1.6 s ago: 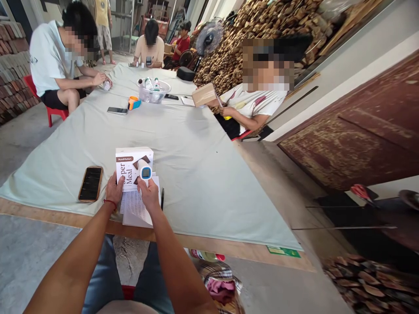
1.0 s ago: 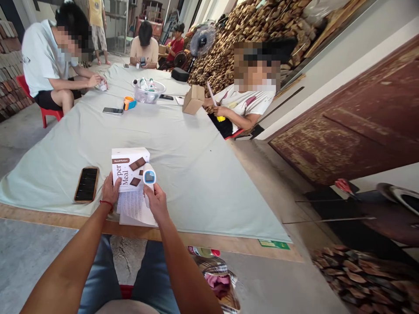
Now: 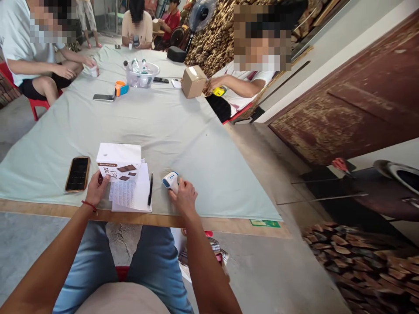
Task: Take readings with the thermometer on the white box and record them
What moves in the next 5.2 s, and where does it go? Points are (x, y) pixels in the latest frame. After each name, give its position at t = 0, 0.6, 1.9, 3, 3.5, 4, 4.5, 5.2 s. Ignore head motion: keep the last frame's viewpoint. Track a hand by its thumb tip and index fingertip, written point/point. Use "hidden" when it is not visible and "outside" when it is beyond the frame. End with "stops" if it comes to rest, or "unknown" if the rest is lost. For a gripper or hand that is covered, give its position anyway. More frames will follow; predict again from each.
black pen: (151, 189) (154, 190) (150, 198) (151, 198) (151, 198) (153, 197) (152, 199) (136, 186)
left hand: (108, 177)/(106, 174) (129, 201)/(131, 196) (135, 210)/(140, 200) (134, 209)/(138, 199) (134, 210)/(139, 199) (134, 209)/(139, 200) (132, 209)/(135, 206) (112, 175)/(102, 164)
right hand: (171, 189)/(176, 180) (157, 188)/(153, 179) (141, 193)/(140, 196) (142, 194)/(141, 195) (142, 193)/(141, 196) (143, 193)/(143, 195) (148, 189)/(144, 186) (168, 187)/(176, 178)

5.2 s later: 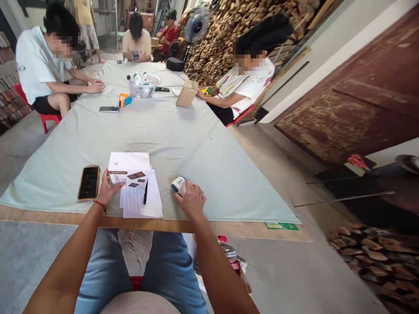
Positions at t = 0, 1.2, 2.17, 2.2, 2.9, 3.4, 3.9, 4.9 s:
white Super Meal box: (129, 169) (126, 159) (129, 163) (129, 163) (130, 163) (133, 168) stops
white and blue infrared thermometer: (180, 187) (140, 169) (166, 179) (169, 180) (170, 184) (173, 190) stops
black pen: (145, 192) (145, 192) (145, 192) (145, 192) (145, 192) (146, 194) (163, 194) (163, 203)
left hand: (122, 182)/(112, 172) (119, 172)/(119, 171) (120, 173)/(119, 171) (120, 173)/(119, 171) (121, 175)/(120, 171) (126, 179)/(121, 173) (128, 182)/(116, 172) (145, 210)/(150, 204)
right hand: (177, 192)/(185, 183) (133, 175)/(134, 177) (160, 188)/(158, 188) (163, 189)/(161, 188) (169, 192)/(172, 185) (144, 193)/(148, 190) (160, 199)/(163, 190) (149, 199)/(149, 201)

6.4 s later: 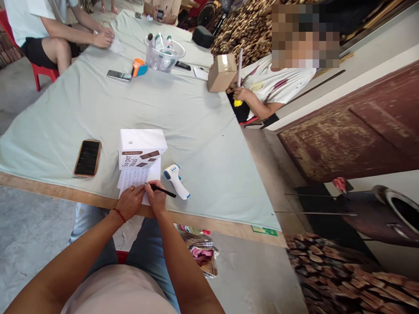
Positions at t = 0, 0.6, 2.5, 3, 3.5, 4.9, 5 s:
white Super Meal box: (141, 148) (141, 148) (140, 146) (136, 142) stops
white and blue infrared thermometer: (176, 180) (176, 180) (172, 173) (164, 159) (149, 146) (156, 157) (164, 165)
left hand: (142, 195)/(147, 190) (142, 195)/(148, 189) (127, 164)/(120, 149) (120, 150)/(121, 151) stops
right hand: (148, 184)/(147, 186) (149, 184)/(148, 187) (169, 179)/(175, 171) (157, 171)/(155, 166) (141, 155)/(142, 161) (149, 167)/(149, 172) (156, 174)/(157, 178)

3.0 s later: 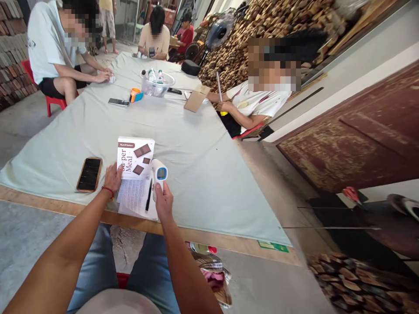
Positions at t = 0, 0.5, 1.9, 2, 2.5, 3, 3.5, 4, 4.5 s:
white and blue infrared thermometer: (160, 173) (145, 162) (152, 171) (160, 178) (181, 197) (171, 189) (173, 193) stops
black pen: (149, 194) (149, 194) (149, 194) (149, 194) (149, 194) (149, 194) (158, 197) (168, 205) (184, 193)
left hand: (121, 166)/(122, 167) (121, 167)/(121, 166) (122, 167)/(122, 167) (122, 167)/(122, 167) (123, 166)/(121, 165) (128, 174)/(124, 168) (125, 188)/(121, 185) (138, 209)/(142, 206) (141, 209)/(145, 203)
right hand: (155, 184)/(153, 180) (139, 170)/(140, 176) (146, 181)/(147, 185) (153, 187)/(155, 191) (175, 205)/(174, 211) (168, 196)/(172, 191) (150, 192)/(150, 190) (158, 203)/(158, 194) (150, 193)/(149, 194)

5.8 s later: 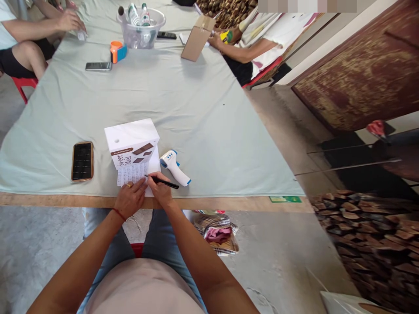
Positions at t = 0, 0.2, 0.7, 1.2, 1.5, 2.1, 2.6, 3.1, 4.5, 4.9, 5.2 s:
white Super Meal box: (132, 142) (132, 142) (132, 142) (132, 142) (132, 142) (132, 142) (132, 142) (130, 143) (126, 135) stops
white and blue infrared thermometer: (174, 167) (174, 167) (174, 167) (174, 167) (174, 167) (174, 167) (174, 167) (169, 163) (138, 158) stops
black pen: (164, 182) (163, 182) (163, 182) (163, 183) (163, 183) (164, 184) (161, 186) (154, 176) stops
left hand: (143, 192)/(148, 184) (142, 192)/(148, 184) (143, 192)/(148, 185) (143, 192)/(148, 184) (143, 192)/(147, 185) (143, 192)/(147, 185) (135, 190)/(137, 192) (120, 160)/(113, 148) (114, 149)/(116, 151) stops
right hand: (150, 177)/(148, 179) (150, 177)/(148, 179) (150, 177)/(149, 180) (151, 177)/(149, 179) (151, 177)/(149, 179) (152, 177)/(150, 179) (159, 175)/(151, 166) (169, 170)/(177, 162) (134, 166)/(138, 174) (134, 166)/(137, 173) (137, 166)/(139, 174)

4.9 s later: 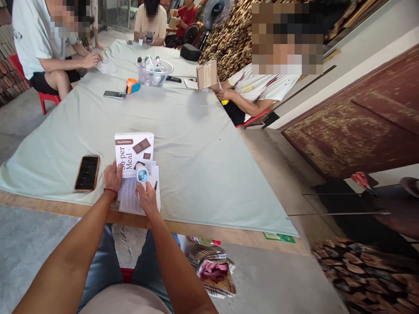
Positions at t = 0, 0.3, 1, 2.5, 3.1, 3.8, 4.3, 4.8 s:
white Super Meal box: (134, 154) (134, 153) (133, 153) (140, 162) stops
white and blue infrared thermometer: (142, 174) (144, 174) (187, 186) (176, 189) stops
black pen: (155, 188) (155, 188) (155, 188) (173, 214) (161, 205) stops
left hand: (120, 164)/(121, 164) (122, 165)/(121, 164) (120, 164)/(121, 164) (141, 205)/(144, 204) (143, 208)/(148, 202) stops
right hand: (137, 182)/(139, 189) (141, 182)/(141, 190) (182, 195)/(182, 190) (162, 194)/(158, 187) (149, 198)/(147, 199) stops

